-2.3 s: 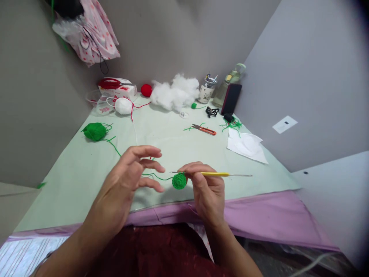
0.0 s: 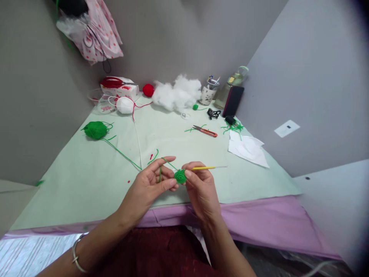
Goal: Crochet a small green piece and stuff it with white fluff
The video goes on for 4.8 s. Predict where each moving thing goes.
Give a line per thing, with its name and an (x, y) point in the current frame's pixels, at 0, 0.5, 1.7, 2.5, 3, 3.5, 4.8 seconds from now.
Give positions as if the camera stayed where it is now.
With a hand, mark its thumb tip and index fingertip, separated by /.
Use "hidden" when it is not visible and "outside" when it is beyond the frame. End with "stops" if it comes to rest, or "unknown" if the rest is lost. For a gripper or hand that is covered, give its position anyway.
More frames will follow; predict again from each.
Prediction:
yellow-handled crochet hook: (201, 168) (203, 172) (203, 170) (200, 172) (211, 171) (221, 175) (219, 192)
left hand: (179, 177)/(176, 158) (178, 172)/(177, 159) (180, 173)/(178, 160) (181, 178)/(180, 163) (179, 175)/(178, 162) (180, 174)/(180, 169) (178, 175)/(175, 174)
right hand: (184, 171)/(187, 169) (184, 171)/(187, 171) (186, 170)/(182, 170) (183, 176)/(185, 175) (198, 169)/(190, 172) (205, 170)/(196, 172) (195, 182)/(186, 182)

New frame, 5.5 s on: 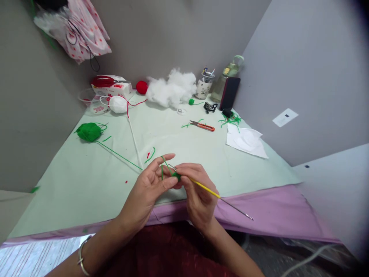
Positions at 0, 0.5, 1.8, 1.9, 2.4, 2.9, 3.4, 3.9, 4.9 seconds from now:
yellow-handled crochet hook: (206, 189) (220, 168) (202, 184) (201, 183) (201, 177) (202, 175) (202, 175) (201, 176) (214, 169)
small green crochet piece: (176, 176) (194, 167) (177, 173) (175, 173) (176, 174) (177, 176) (176, 177) (174, 176) (172, 175)
left hand: (179, 173)/(173, 155) (139, 144)/(140, 137) (177, 173)/(177, 155) (178, 173)/(177, 154) (177, 172)/(177, 155) (177, 172)/(175, 154) (177, 174)/(174, 153) (179, 174)/(175, 153) (177, 171)/(175, 154)
right hand: (183, 176)/(176, 171) (196, 161)/(194, 160) (181, 174)/(179, 170) (180, 173)/(179, 170) (180, 170)/(181, 168) (181, 170)/(182, 168) (181, 171)/(181, 168) (180, 171)/(180, 170) (197, 167)/(190, 170)

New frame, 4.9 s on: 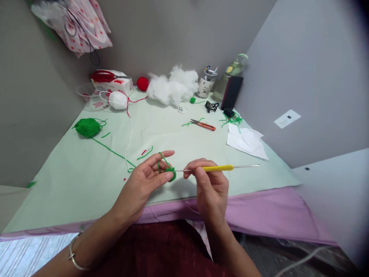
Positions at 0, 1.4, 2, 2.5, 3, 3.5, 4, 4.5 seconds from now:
yellow-handled crochet hook: (214, 168) (205, 174) (204, 183) (209, 182) (204, 175) (203, 173) (204, 173) (206, 166)
small green crochet piece: (171, 174) (181, 179) (176, 185) (179, 180) (177, 176) stops
left hand: (177, 170)/(175, 152) (122, 141)/(128, 141) (148, 152)/(136, 187) (165, 175)/(170, 177) (178, 169)/(180, 155) (176, 168)/(179, 157) (178, 168)/(178, 155) (174, 167)/(177, 155)
right hand: (197, 167)/(190, 169) (183, 170)/(187, 169) (180, 178)/(182, 177) (183, 174)/(186, 174) (180, 170)/(184, 168) (180, 169)/(183, 167) (183, 167)/(183, 166) (195, 163)/(188, 165)

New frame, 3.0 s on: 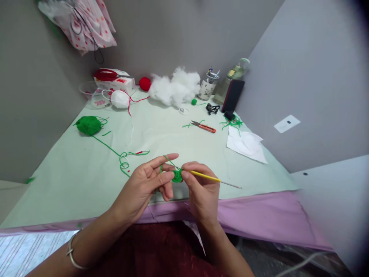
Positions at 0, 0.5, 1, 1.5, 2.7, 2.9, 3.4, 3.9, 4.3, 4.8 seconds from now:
yellow-handled crochet hook: (204, 176) (203, 174) (204, 175) (207, 168) (206, 193) (214, 172) (217, 173) (208, 164) (217, 181) (203, 201)
small green crochet piece: (178, 176) (177, 175) (178, 173) (176, 175) (174, 174) (174, 174) (170, 169) (178, 175) (176, 172) (176, 173)
right hand: (180, 171)/(184, 169) (180, 170)/(183, 168) (184, 168)/(184, 167) (196, 165)/(189, 166) (186, 180)/(178, 173) (198, 168)/(188, 169) (194, 169)/(187, 167) (201, 162)/(190, 166) (198, 175)/(186, 172) (184, 182)/(174, 175)

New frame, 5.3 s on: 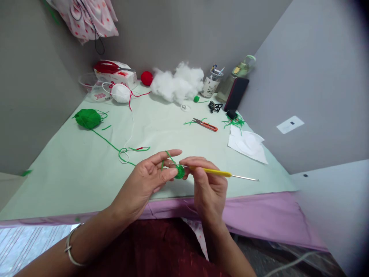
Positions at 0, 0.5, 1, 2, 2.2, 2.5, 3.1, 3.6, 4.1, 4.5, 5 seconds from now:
yellow-handled crochet hook: (214, 172) (215, 170) (214, 165) (214, 174) (216, 174) (207, 163) (214, 169) (210, 171) (215, 166) (205, 206) (212, 176)
small green crochet piece: (179, 172) (178, 172) (179, 171) (177, 172) (178, 172) (178, 177) (173, 164) (178, 169) (177, 170) (173, 168) (177, 169)
left hand: (181, 167)/(181, 151) (180, 166)/(181, 154) (180, 168)/(181, 155) (182, 169)/(182, 152) (183, 170)/(182, 148) (183, 174)/(185, 154) (178, 160)/(176, 144) (182, 165)/(181, 149) (179, 167)/(180, 153) (178, 168)/(177, 151) (181, 167)/(179, 147)
right hand: (197, 167)/(188, 165) (199, 165)/(191, 165) (205, 163)/(193, 164) (194, 168)/(185, 167) (199, 168)/(188, 168) (201, 161)/(191, 166) (193, 166)/(184, 163) (192, 163)/(185, 162) (205, 163)/(194, 164) (183, 183)/(175, 173) (190, 169)/(181, 165)

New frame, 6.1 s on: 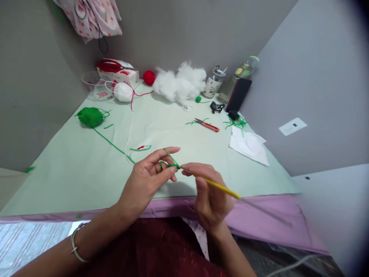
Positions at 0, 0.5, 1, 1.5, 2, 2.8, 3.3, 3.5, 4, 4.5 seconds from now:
yellow-handled crochet hook: (221, 189) (214, 172) (218, 167) (215, 165) (193, 202) (214, 172) (226, 176) (225, 176) (225, 175) (218, 199)
left hand: (181, 165)/(180, 150) (182, 165)/(183, 150) (179, 162)/(181, 150) (181, 165)/(182, 151) (181, 165)/(180, 149) (183, 164)/(183, 150) (178, 161)/(180, 157) (177, 161)/(179, 160) stops
right hand: (196, 177)/(186, 169) (197, 166)/(187, 164) (202, 164)/(193, 162) (206, 163)/(196, 164) (187, 177)/(176, 170) (198, 165)/(190, 164) (205, 169)/(197, 168) (203, 169)/(195, 168) (203, 167)/(197, 165) (193, 177)/(186, 171)

